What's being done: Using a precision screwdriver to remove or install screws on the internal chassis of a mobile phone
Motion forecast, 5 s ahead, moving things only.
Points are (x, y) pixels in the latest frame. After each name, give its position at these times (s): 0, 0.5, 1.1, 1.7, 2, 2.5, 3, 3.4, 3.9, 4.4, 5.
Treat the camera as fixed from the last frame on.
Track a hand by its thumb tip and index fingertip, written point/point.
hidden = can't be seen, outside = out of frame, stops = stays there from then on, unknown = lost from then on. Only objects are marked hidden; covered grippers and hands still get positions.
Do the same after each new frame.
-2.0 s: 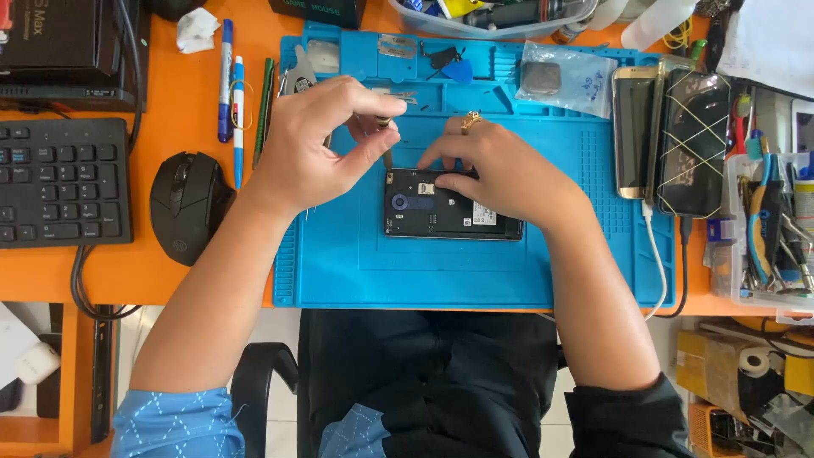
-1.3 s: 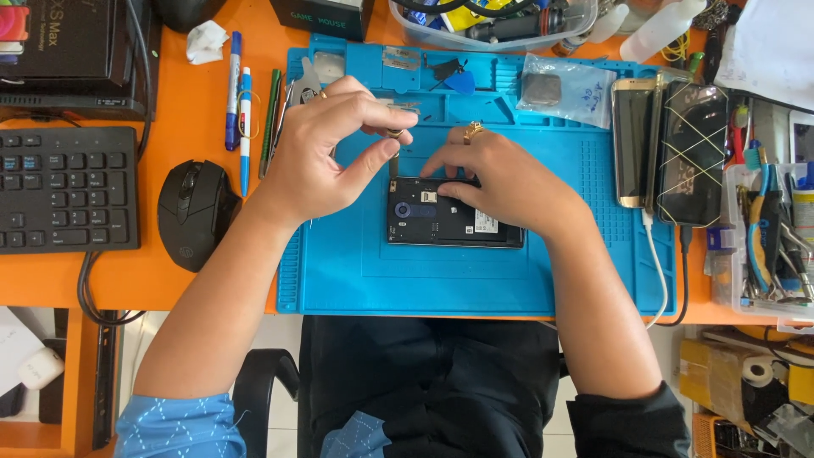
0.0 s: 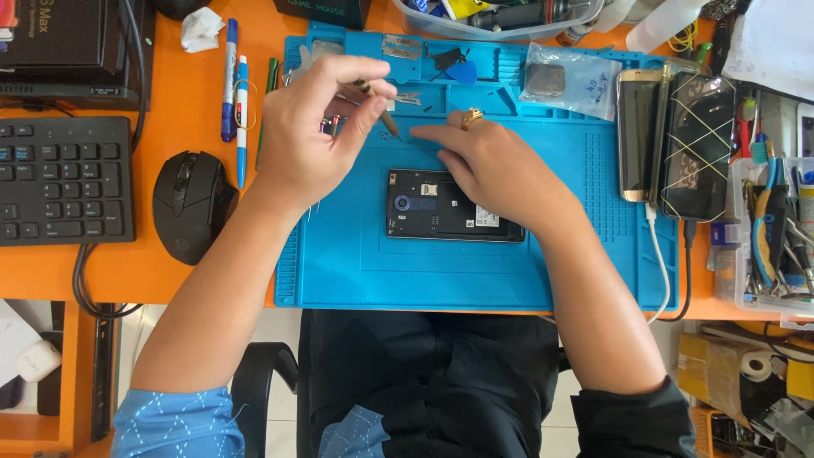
gold precision screwdriver: (379, 109) (380, 107) (383, 107) (389, 113) (391, 119) (390, 120) (389, 118) (388, 117) (376, 124) (404, 162) (419, 174)
left hand: (385, 97)/(382, 73) (384, 92)/(378, 74) (387, 97)/(383, 75) (386, 103)/(382, 85) (394, 115)/(391, 92) (392, 113)/(389, 92) (387, 108)/(379, 86) (390, 112)/(379, 86) (383, 111)/(357, 84) (416, 164)/(401, 145) (427, 178)/(416, 160)
right hand: (442, 152)/(413, 130) (440, 156)/(415, 136) (443, 156)/(420, 134) (425, 162)/(423, 140) (422, 162)/(427, 149) (423, 158)/(430, 151) (422, 158)/(430, 151) (420, 160)/(431, 152) (425, 257)/(411, 164) (442, 233)/(439, 153) (444, 232)/(438, 153)

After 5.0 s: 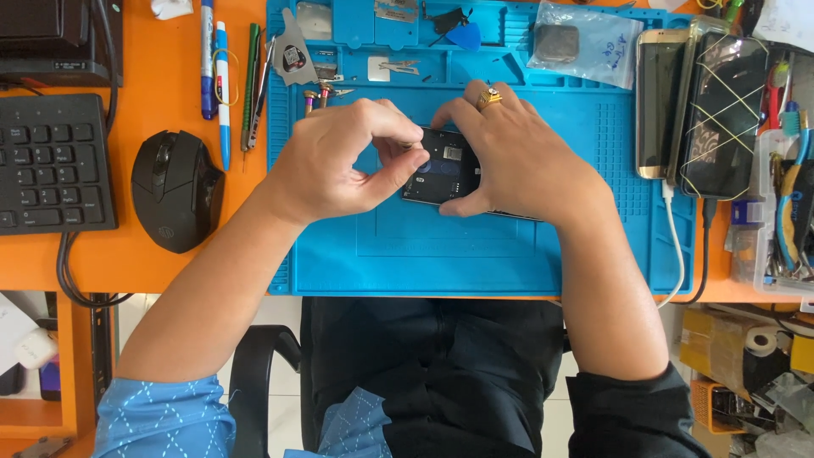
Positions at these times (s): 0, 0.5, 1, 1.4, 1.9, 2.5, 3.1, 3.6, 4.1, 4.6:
gold precision screwdriver: (416, 153) (420, 164) (415, 172) (415, 175) (420, 169) (416, 155) (377, 71) (374, 66) (377, 73) (377, 74)
left hand: (425, 157)/(412, 138) (428, 167)/(420, 153) (430, 184)/(425, 171) (432, 190)/(427, 174) (423, 173)/(433, 174) (434, 180)/(448, 154) (393, 73)/(376, 31) (387, 68)/(369, 25) (392, 76)/(373, 29) (392, 75)/(370, 31)
right hand: (444, 214)/(437, 128) (443, 216)/(436, 130) (442, 214)/(437, 125) (441, 214)/(438, 130) (440, 214)/(437, 129) (441, 214)/(436, 129) (454, 127)/(448, 110) (417, 135)/(422, 109) (418, 121)/(427, 116) (419, 119)/(425, 112)

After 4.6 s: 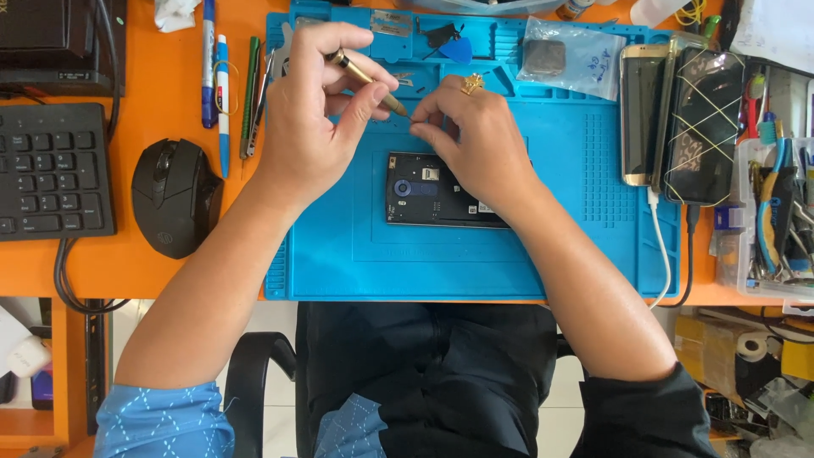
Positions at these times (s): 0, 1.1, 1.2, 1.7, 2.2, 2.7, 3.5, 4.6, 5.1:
gold precision screwdriver: (373, 85) (366, 85) (371, 89) (378, 107) (394, 119) (405, 126) (407, 127) (354, 65) (353, 62)
left hand: (387, 86)/(366, 45) (380, 86)/(362, 46) (384, 92)/(370, 47) (393, 112)/(380, 61) (409, 131)/(407, 79) (406, 120)/(433, 93) (406, 117)/(438, 94) (368, 66)/(351, 12) (363, 59)/(350, 20)
right hand: (414, 128)/(419, 121) (407, 129)/(425, 121) (408, 130)/(426, 122) (415, 159)/(412, 151) (417, 158)/(412, 156) (413, 159)/(410, 152) (414, 159)/(410, 150) (418, 241)/(401, 147) (399, 221)/(397, 143)

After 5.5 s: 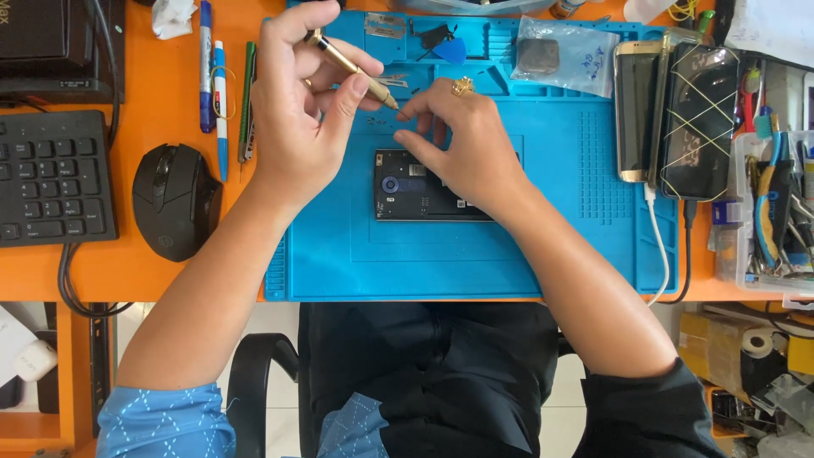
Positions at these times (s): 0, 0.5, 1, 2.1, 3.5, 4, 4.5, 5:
gold precision screwdriver: (356, 71) (360, 76) (389, 130) (401, 141) (393, 135) (366, 87) (369, 88) (374, 92)
left hand: (364, 77)/(334, 18) (372, 81)/(345, 24) (401, 136)/(399, 91) (407, 137)/(429, 118) (410, 132)/(415, 98) (374, 77)/(366, 46) (369, 76)/(361, 49) (375, 84)/(363, 53)
right hand: (397, 137)/(403, 120) (404, 129)/(412, 123) (415, 153)/(411, 143) (410, 137)/(427, 143) (415, 152)/(422, 147) (419, 138)/(413, 133) (414, 138)/(409, 127) (406, 142)/(413, 138)

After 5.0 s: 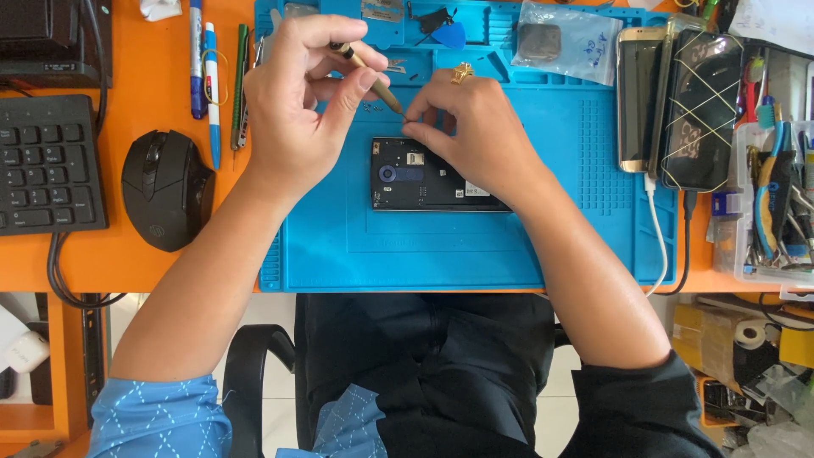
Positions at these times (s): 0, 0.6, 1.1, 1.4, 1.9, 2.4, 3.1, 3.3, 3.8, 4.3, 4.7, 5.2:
gold precision screwdriver: (370, 78) (384, 107) (416, 142) (428, 157) (430, 155) (424, 161) (434, 161) (434, 141) (331, 34) (341, 41) (364, 60) (365, 62)
left hand: (371, 69)/(359, 36) (392, 105)/(383, 64) (423, 155)/(420, 120) (435, 164)/(446, 149) (437, 162)/(437, 151) (438, 172)/(436, 155) (440, 173)/(442, 156) (433, 173)/(449, 118) (344, 35)/outside (350, 44)/outside (374, 67)/(345, 10) (376, 69)/(348, 14)
right hand: (404, 131)/(410, 127) (425, 145)/(413, 119) (421, 147)/(428, 141) (437, 141)/(432, 147) (432, 146)/(439, 147) (421, 148)/(431, 147) (432, 146)/(432, 145) (433, 141)/(453, 140) (418, 149)/(410, 137) (411, 119)/(408, 103) (403, 121)/(408, 112) (404, 121)/(413, 113)

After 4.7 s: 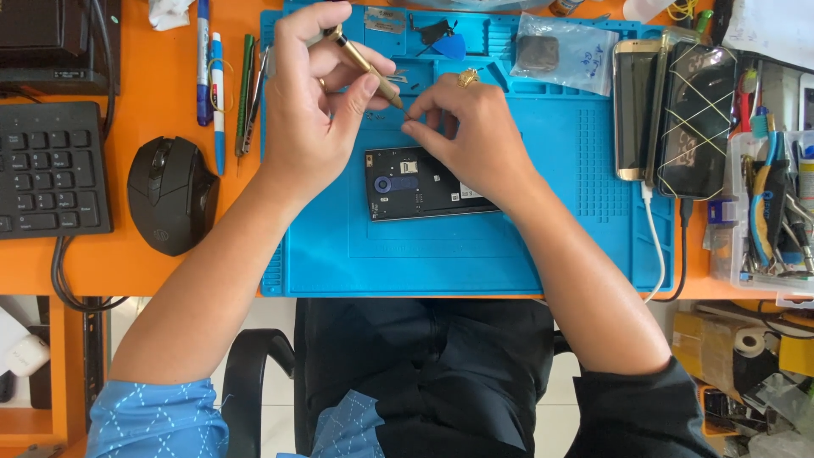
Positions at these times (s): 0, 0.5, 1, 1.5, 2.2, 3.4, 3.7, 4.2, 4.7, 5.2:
gold precision screwdriver: (368, 70) (369, 71) (373, 75) (382, 91) (412, 121) (419, 135) (421, 134) (420, 135) (424, 131) (414, 118)
left hand: (377, 76)/(349, 22) (379, 78)/(353, 26) (383, 82)/(357, 29) (390, 100)/(373, 45) (416, 140)/(417, 84) (433, 146)/(437, 122) (432, 144)/(437, 121) (434, 144)/(442, 124) (432, 147)/(449, 107) (423, 138)/(429, 83)
right hand: (404, 129)/(410, 119) (406, 128)/(414, 121) (406, 128)/(415, 121) (420, 146)/(415, 124) (422, 151)/(424, 144) (420, 147)/(439, 143) (422, 145)/(443, 142) (417, 146)/(433, 143) (423, 145)/(443, 148) (417, 157)/(431, 146)

